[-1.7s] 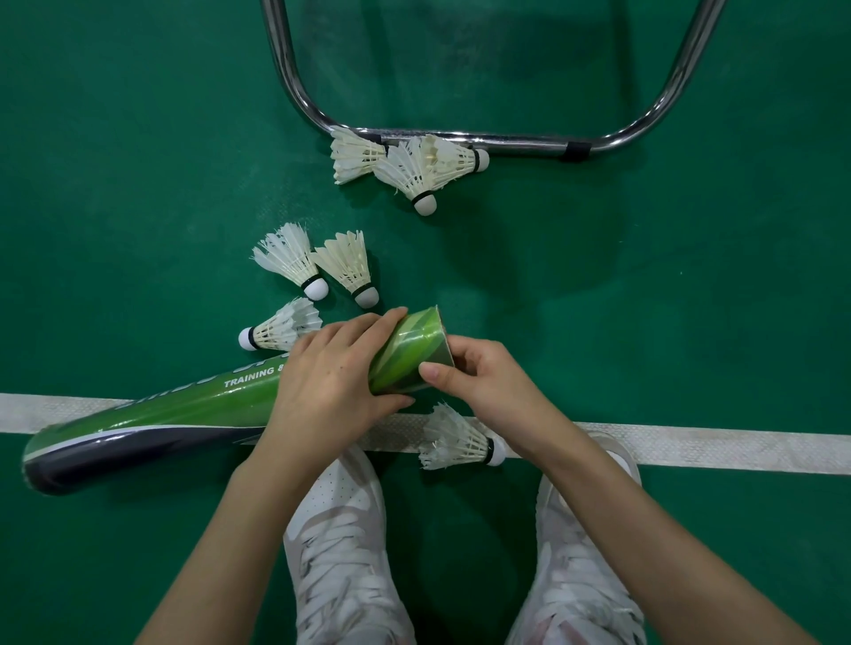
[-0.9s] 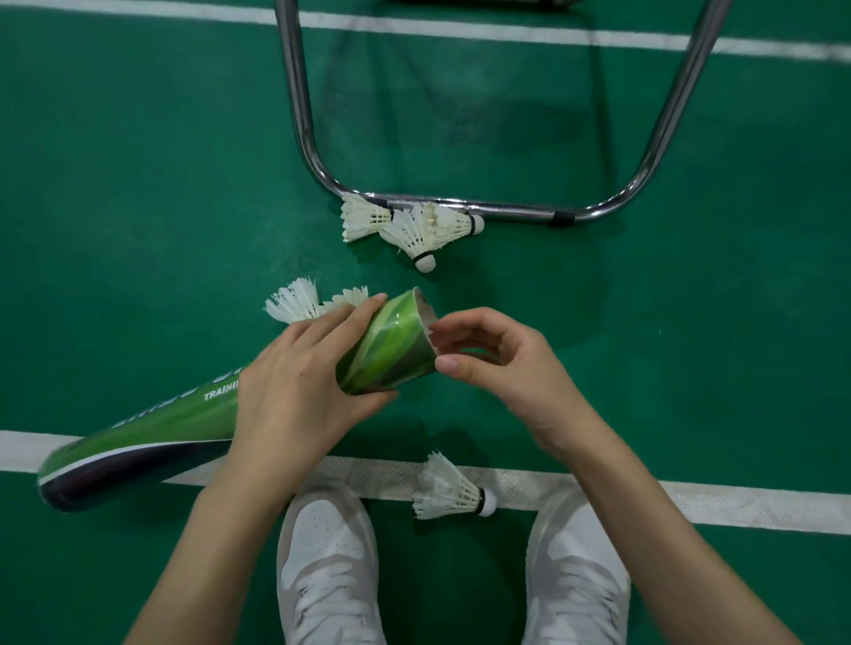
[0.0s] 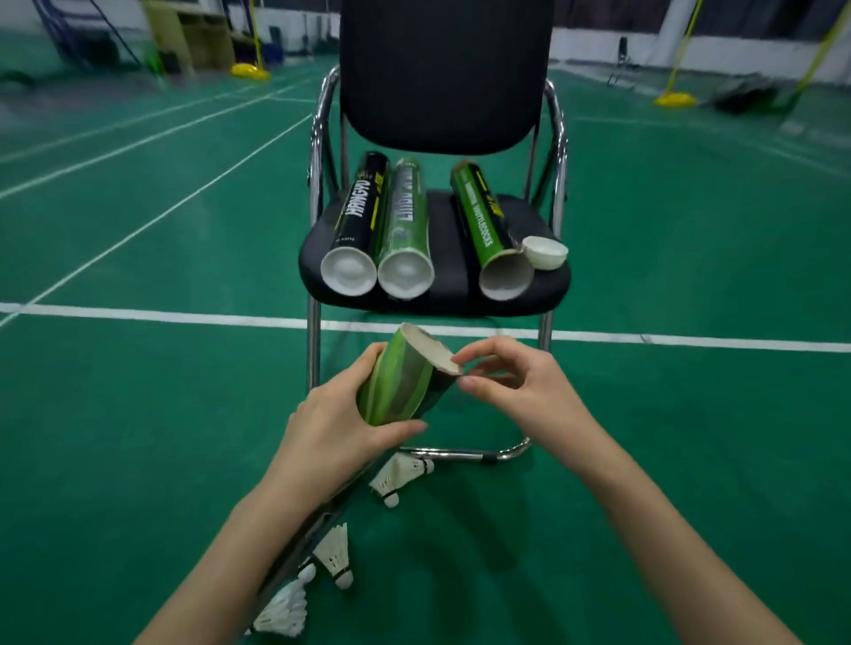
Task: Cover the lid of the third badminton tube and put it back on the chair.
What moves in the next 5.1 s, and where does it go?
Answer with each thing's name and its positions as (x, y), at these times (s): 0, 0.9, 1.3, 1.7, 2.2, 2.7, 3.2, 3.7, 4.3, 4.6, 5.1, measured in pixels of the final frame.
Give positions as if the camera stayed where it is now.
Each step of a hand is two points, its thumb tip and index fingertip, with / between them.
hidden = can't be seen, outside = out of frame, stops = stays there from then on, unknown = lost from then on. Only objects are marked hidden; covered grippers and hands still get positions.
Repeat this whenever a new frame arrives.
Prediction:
green shuttlecock tube: (348, 465) (427, 425) (427, 422) (407, 429) (401, 492) (380, 539) (407, 545) (409, 525) (429, 487) (441, 433) (660, 125)
white tube lid: (544, 247) (538, 251) (539, 244) (543, 203) (501, 308) (495, 347) (465, 343) (472, 330) (506, 288) (614, 227) hidden
left hand: (428, 430)/(396, 337) (501, 369)/(473, 303) (498, 366)/(469, 295) (503, 359)/(459, 279) (515, 416)/(474, 304) (505, 443)/(446, 268) (498, 437)/(466, 313) (490, 425)/(444, 305) (532, 411)/(459, 244) (630, 388)/(543, 165) unknown
right hand: (456, 382)/(454, 365) (549, 257)/(544, 245) (544, 255)/(543, 254) (535, 220)/(542, 229) (499, 324)/(492, 323) (471, 410)/(465, 316) (477, 386)/(445, 320) (456, 384)/(471, 329) (535, 286)/(484, 309) (651, 244)/(548, 248) unknown

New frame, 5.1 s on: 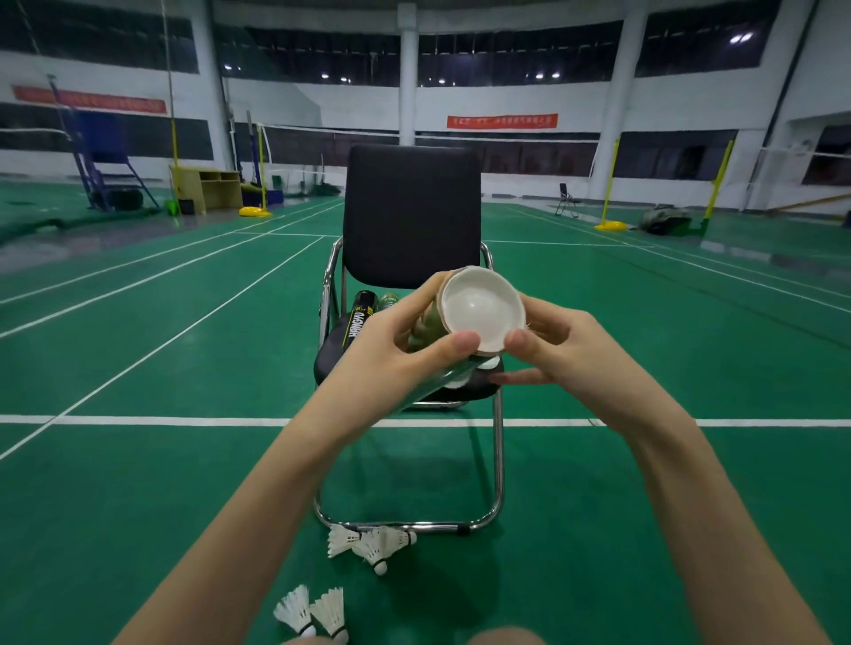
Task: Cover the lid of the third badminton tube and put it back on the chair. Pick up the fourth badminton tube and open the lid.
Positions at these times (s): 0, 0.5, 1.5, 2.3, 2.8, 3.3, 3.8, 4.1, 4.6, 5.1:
green shuttlecock tube: (439, 332) (442, 318) (425, 336) (420, 339) (421, 341) (421, 341) (421, 341) (421, 341) hidden hidden
white tube lid: (481, 310) (452, 314) (435, 362) (427, 375) (426, 377) (426, 377) (426, 377) (426, 377) hidden hidden
black and green HANGYU tube: (436, 335) (436, 335) (449, 337) (451, 335) (451, 301) (345, 391) (317, 541) (309, 590) (297, 634) outside
white shuttlecock: outside outside outside outside outside outside outside outside outside (449, 644)
left hand: (482, 342)/(482, 280) (447, 337)/(447, 272) (430, 380)/(437, 336) (417, 391)/(431, 349) (450, 352)/(451, 292) (433, 428)/(445, 362) (406, 547)/(406, 487) (398, 607)/(400, 543) outside/(399, 588) outside/(389, 597)
right hand: (501, 337)/(480, 297) (456, 347)/(456, 283) (456, 390)/(462, 339) (480, 355)/(474, 339) (494, 331)/(488, 310) (450, 393)/(440, 376) (417, 519)/(411, 501) (431, 594)/(423, 571) outside outside

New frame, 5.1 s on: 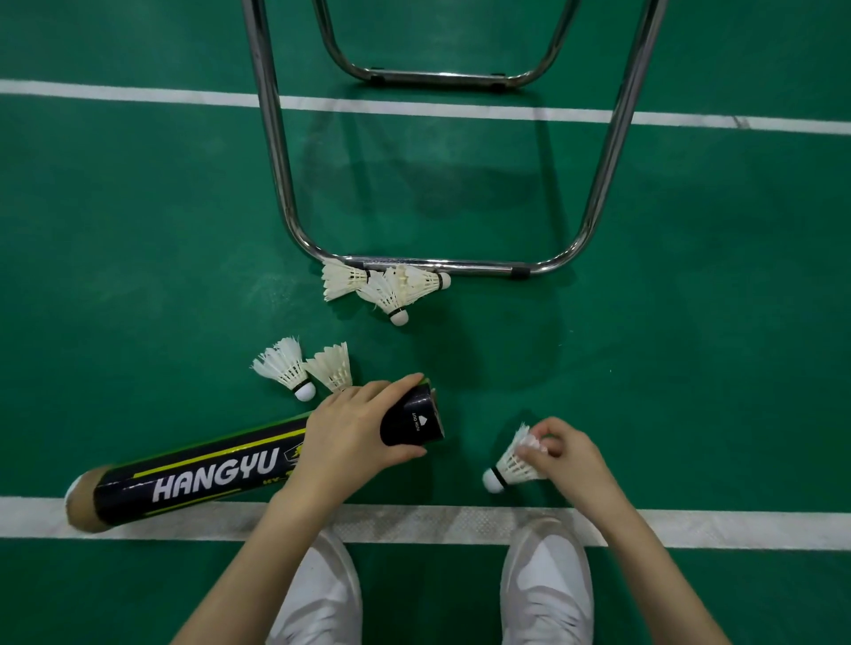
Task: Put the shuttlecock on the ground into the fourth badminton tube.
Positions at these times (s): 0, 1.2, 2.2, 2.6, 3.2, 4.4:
black and green HANGYU tube: (255, 457) (258, 447) (124, 465) (115, 458) (131, 475) (143, 477)
cream shuttlecock: (331, 366) (331, 366) (331, 366) (337, 385) (343, 392) hidden
left hand: (424, 451)/(415, 373) (423, 448)/(424, 376) (303, 444)/(292, 367) (292, 436)/(284, 365) (314, 455)/(303, 381) (327, 441)/(313, 372)
right hand: (516, 446)/(526, 447) (422, 426)/(430, 402) (349, 369)/(337, 332) (354, 378)/(351, 353) (364, 394)/(370, 391) (316, 427)/(322, 410)

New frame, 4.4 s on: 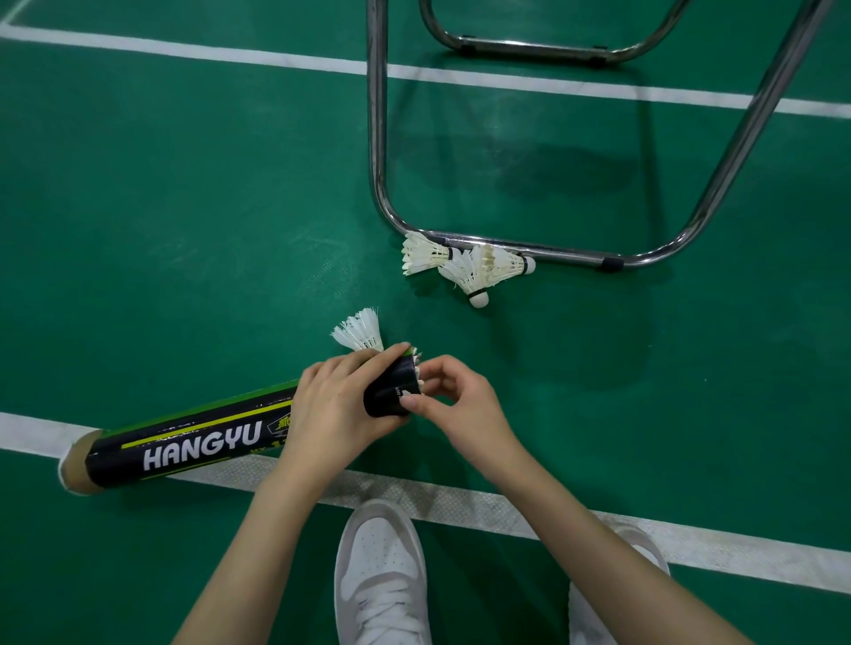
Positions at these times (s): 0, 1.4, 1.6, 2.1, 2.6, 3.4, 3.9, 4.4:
black and green HANGYU tube: (239, 426) (173, 433) (188, 436) (262, 435) (322, 423) (337, 420) stops
white shuttlecock: hidden (357, 400) (394, 391) (488, 381) (518, 379) (522, 380) hidden hidden
left hand: (409, 415)/(401, 344) (330, 413)/(319, 337) (345, 420)/(336, 345) (432, 426)/(425, 347) (489, 421)/(481, 339) (505, 420)/(494, 347) (514, 418)/(500, 347) (511, 421)/(500, 350)
right hand: (402, 399)/(412, 382) (375, 416)/(363, 398) (406, 410)/(397, 391) (511, 384)/(499, 370) (523, 384)/(529, 361) (498, 407)/(510, 390) (499, 408)/(502, 385) (498, 411)/(493, 384)

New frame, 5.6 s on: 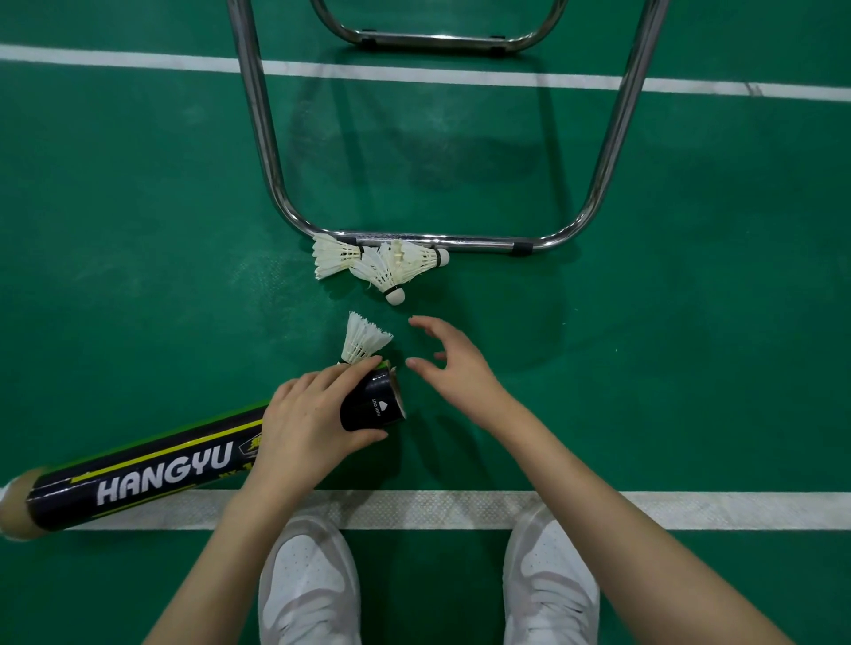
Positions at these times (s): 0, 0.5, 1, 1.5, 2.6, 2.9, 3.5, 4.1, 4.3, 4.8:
black and green HANGYU tube: (202, 453) (180, 463) (177, 463) (208, 465) (225, 465) (227, 463) (190, 460) (178, 462) (175, 464) (177, 471)
white shuttlecock: (363, 338) (369, 345) (411, 336) (426, 383) hidden hidden hidden hidden hidden hidden
cream shuttlecock: (420, 259) (420, 259) (420, 259) (420, 259) (420, 259) (420, 259) (420, 259) (420, 259) (414, 256) (430, 294)
left hand: (383, 438)/(373, 358) (366, 440)/(353, 361) (364, 436)/(349, 359) (391, 446)/(379, 365) (415, 437)/(402, 372) (409, 435)/(401, 369) (376, 429)/(360, 348) (368, 438)/(349, 357) (365, 438)/(347, 357) (365, 450)/(347, 366)
right hand: (408, 356)/(409, 318) (381, 355)/(383, 338) (424, 346)/(426, 348) (434, 393)/(435, 386) (397, 431)/(396, 405) (388, 433)/(385, 397) (403, 336)/(405, 326) (418, 289)/(401, 246) (429, 282)/(415, 237) (431, 312)/(444, 289)

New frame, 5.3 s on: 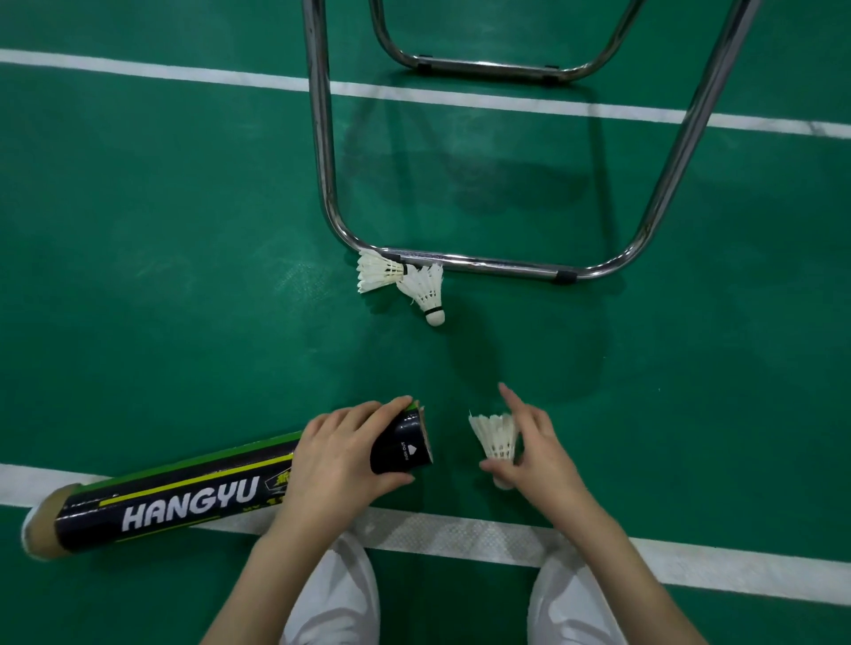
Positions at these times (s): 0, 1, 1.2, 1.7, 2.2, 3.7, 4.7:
black and green HANGYU tube: (226, 483) (244, 491) (250, 494) (256, 495) (255, 489) (216, 461) (214, 468)
cream shuttlecock: (496, 444) (491, 459) (496, 461) (479, 452) (460, 444) hidden hidden
white shuttlecock: (424, 291) (424, 291) (424, 291) (424, 291) (424, 291) (423, 291) (452, 350)
left hand: (410, 486)/(403, 399) (425, 503)/(420, 415) (431, 511)/(428, 418) (436, 515)/(435, 421) (439, 491)/(433, 410) (398, 442)/(382, 360) (398, 451)/(381, 367)
right hand: (479, 461)/(498, 387) (504, 449)/(498, 450) (509, 444)/(507, 443) (482, 448)/(479, 446) (436, 473)/(447, 452) (427, 314)/(433, 268) (458, 355)/(462, 357)

